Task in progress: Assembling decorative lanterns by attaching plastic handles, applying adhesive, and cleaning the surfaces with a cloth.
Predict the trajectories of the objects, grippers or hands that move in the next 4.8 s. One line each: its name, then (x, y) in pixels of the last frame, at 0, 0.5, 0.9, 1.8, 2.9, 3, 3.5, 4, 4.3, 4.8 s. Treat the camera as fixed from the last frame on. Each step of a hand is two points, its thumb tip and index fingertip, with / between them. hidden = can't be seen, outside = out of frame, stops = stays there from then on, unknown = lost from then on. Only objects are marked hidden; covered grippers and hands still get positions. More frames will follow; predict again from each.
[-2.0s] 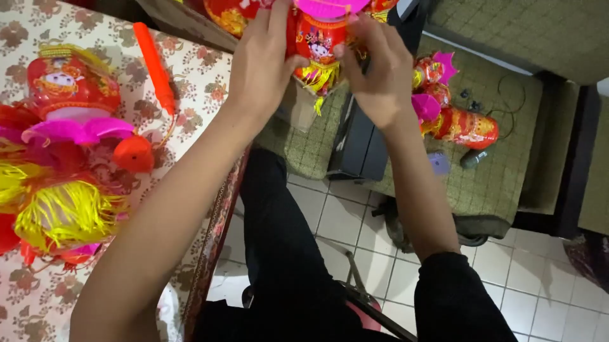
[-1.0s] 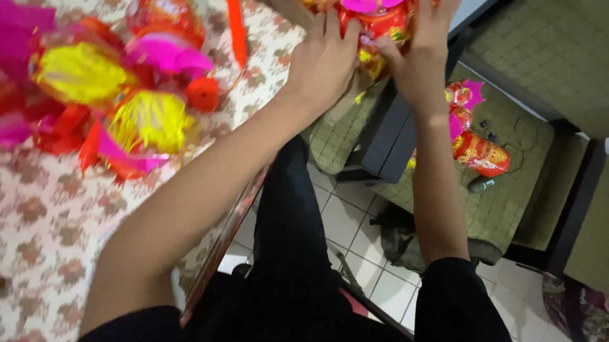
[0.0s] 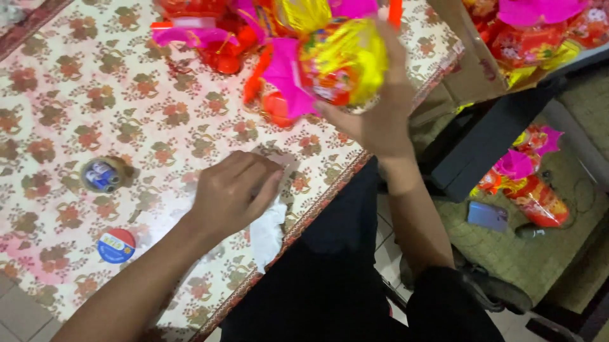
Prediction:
red lantern with pink roof and yellow fringe: (335, 65) (293, 144) (252, 133) (162, 117) (193, 111) (195, 114) (186, 101) stops
orange plastic lantern handle: (257, 76) (257, 76) (257, 76) (257, 76) (334, 119) (343, 123) (300, 185) (308, 195) (303, 193) (300, 196)
small orange handle cap: hidden hidden hidden hidden (288, 105) (301, 109) hidden hidden hidden hidden
left hand: (278, 171)/(273, 175) (253, 178)/(261, 123) (239, 154)/(232, 103) (138, 157)/(117, 74) (206, 155)/(170, 78) (206, 153)/(178, 79) (275, 189)/(270, 171) (281, 200)/(277, 180) (284, 198)/(273, 180) (282, 194)/(281, 182)
right hand: (315, 96)/(380, 32) (290, 174)/(301, 158) (289, 218)/(283, 193) (267, 140)/(262, 116) (366, 134)/(339, 126) (386, 134)/(356, 143) (353, 178)/(333, 201) (337, 211)/(327, 178) (337, 190)/(322, 183) (321, 193)/(309, 187)

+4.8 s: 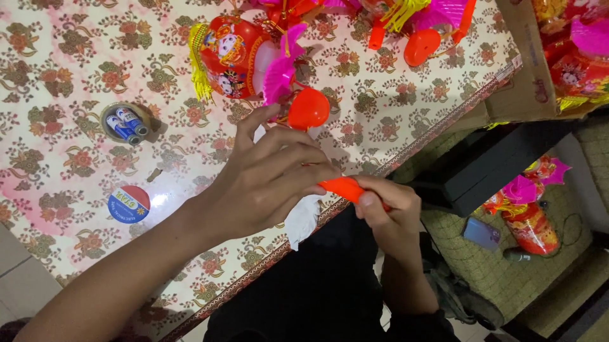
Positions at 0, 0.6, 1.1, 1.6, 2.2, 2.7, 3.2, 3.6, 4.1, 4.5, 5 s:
orange plastic lantern handle: (350, 191) (350, 194) (397, 173) (411, 172) (377, 162) (361, 163) (339, 177) (332, 186) (325, 191) (336, 196) (358, 196)
small orange handle cap: hidden hidden (317, 162) (312, 167) (305, 159) stops
blue and white battery: (121, 129) (121, 129) (121, 129) (121, 129) (128, 127) (134, 125) (204, 142) (310, 220) (327, 202) (336, 192) hidden
left hand: (331, 185)/(336, 173) (333, 195)/(331, 175) (325, 164)/(324, 158) (306, 149)/(313, 158) (162, 72)/(146, 87) (138, 131)/(141, 129) (207, 141)/(202, 135) (293, 231)/(307, 212) (303, 206)/(319, 197) (243, 156)/(237, 165) (128, 134)/(106, 130)
right hand: (364, 191)/(347, 182) (354, 198)/(349, 176) (375, 171)/(383, 165) (385, 170)/(404, 162) (358, 152)/(372, 145) (344, 159)/(357, 148) (323, 165)/(331, 156) (325, 171)/(328, 164) (325, 174)/(321, 168) (328, 183)/(333, 172) (337, 195)/(355, 181)

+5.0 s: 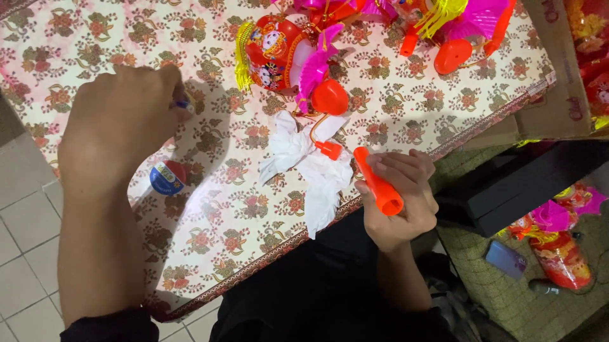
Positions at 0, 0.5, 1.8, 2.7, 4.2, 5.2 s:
orange plastic lantern handle: (378, 182) (377, 182) (359, 184) (371, 184) (378, 176) (385, 188)
small orange handle cap: (330, 149) (330, 149) (330, 149) (330, 149) (348, 173) (349, 174)
blue and white battery: (182, 104) (215, 94) (342, 195) (370, 183) hidden hidden
left hand: (174, 112)/(157, 107) (213, 93)/(217, 94) (324, 202)/(338, 189) (340, 175)/(349, 156) (344, 177)/(355, 162) (344, 182)/(355, 169)
right hand: (358, 181)/(376, 169) (357, 178)/(374, 168) (377, 174)/(361, 163) (350, 181)/(368, 170) (370, 176)/(372, 153) (359, 207)/(381, 191)

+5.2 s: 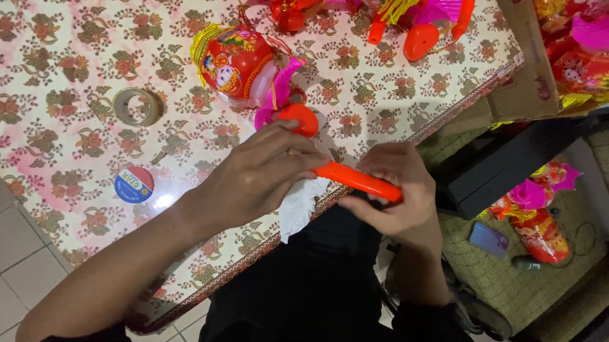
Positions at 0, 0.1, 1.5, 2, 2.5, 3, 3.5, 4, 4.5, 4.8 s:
red lantern with pink roof and yellow fringe: (240, 65) (240, 65) (240, 65) (240, 65) (240, 65) (240, 65) (240, 65) (240, 65) (235, 54) (220, 63)
orange plastic lantern handle: (357, 180) (359, 180) (351, 177) (348, 177) (346, 176) (329, 175) (334, 182) (343, 187) (363, 149) (358, 121)
small orange handle cap: (319, 168) (319, 168) (310, 165) (311, 165) (315, 170) hidden hidden hidden (331, 136) (345, 101)
left hand: (315, 177)/(324, 163) (313, 176)/(323, 163) (309, 173)/(319, 151) (310, 172)/(322, 151) (311, 176)/(320, 159) (317, 181)/(319, 155) (318, 185)/(319, 162) (321, 180)/(331, 165) (232, 118)/(268, 50) (244, 99)/(216, 20)
right hand: (333, 201)/(354, 183) (342, 189)/(356, 174) (336, 181)/(349, 170) (320, 199)/(346, 161) (342, 181)/(343, 142) (323, 177)/(330, 157) (327, 194)/(327, 164) (335, 193)/(326, 173) (362, 158)/(360, 134) (371, 137)/(363, 118)

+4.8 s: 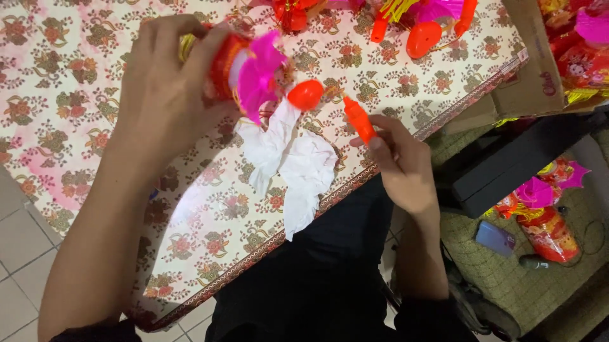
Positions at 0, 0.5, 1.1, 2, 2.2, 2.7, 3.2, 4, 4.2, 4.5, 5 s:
red lantern with pink roof and yellow fringe: (226, 65) (253, 90) (222, 69) (257, 100) (259, 102) (258, 105) (259, 105) (232, 81) (181, 58) (163, 49) (127, 42)
orange plastic lantern handle: (361, 122) (357, 111) (341, 93) (361, 87) (362, 87) (360, 90) (358, 93) (354, 88) (345, 89) (329, 101) (317, 115)
small orange handle cap: (348, 102) (370, 66) (343, 39) (365, 53) (367, 53) (366, 56) (363, 51) (351, 46) (323, 66) (299, 84) (288, 105)
left hand: (249, 101)/(223, 23) (217, 57)/(247, 56) (210, 62)/(203, 27) (214, 58)/(260, 54) (218, 60)/(262, 54) (221, 63)/(263, 70) (220, 63)/(265, 61) (235, 74)/(232, 40) (216, 85)/(191, 10) (183, 82)/(180, 11) (239, 89)/(223, 52)
right hand: (373, 137)/(366, 119) (365, 118)/(355, 97) (338, 95)/(335, 80) (369, 102)/(341, 118) (372, 103)/(341, 115) (365, 100)/(345, 119) (361, 107)/(342, 117) (355, 101)/(331, 93) (347, 96)/(336, 74) (326, 111)/(327, 85) (335, 101)/(320, 109)

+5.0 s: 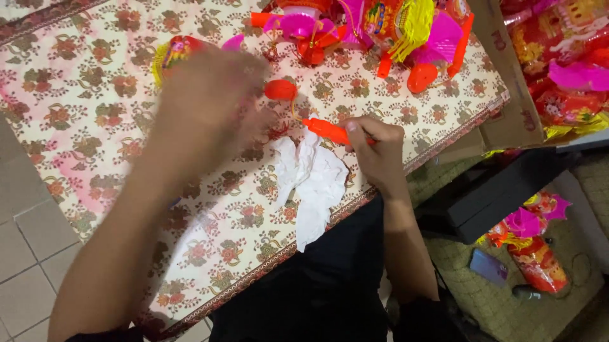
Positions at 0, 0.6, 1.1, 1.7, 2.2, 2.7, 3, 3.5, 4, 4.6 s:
orange plastic lantern handle: (335, 133) (299, 124) (306, 116) (308, 117) (310, 115) (306, 114) (306, 113) (306, 119) (313, 119) (329, 113)
small orange handle cap: (309, 123) hidden hidden hidden hidden hidden hidden hidden hidden (286, 106)
left hand: (275, 105)/(267, 74) (270, 128)/(280, 113) (268, 84)/(267, 96) (273, 85)/(269, 99) (283, 91)/(284, 96) (282, 98)/(277, 101) (287, 106)/(269, 109) (280, 100)/(285, 93) (301, 113)/(290, 102) (294, 113)/(284, 96)
right hand: (352, 122)/(336, 129) (299, 131)/(301, 107) (308, 120)/(315, 114) (316, 125)/(327, 120) (323, 120)/(316, 108) (316, 120)/(306, 106) (308, 121)/(312, 102) (302, 125)/(303, 108) (313, 119)/(315, 113) (313, 114)/(326, 96)

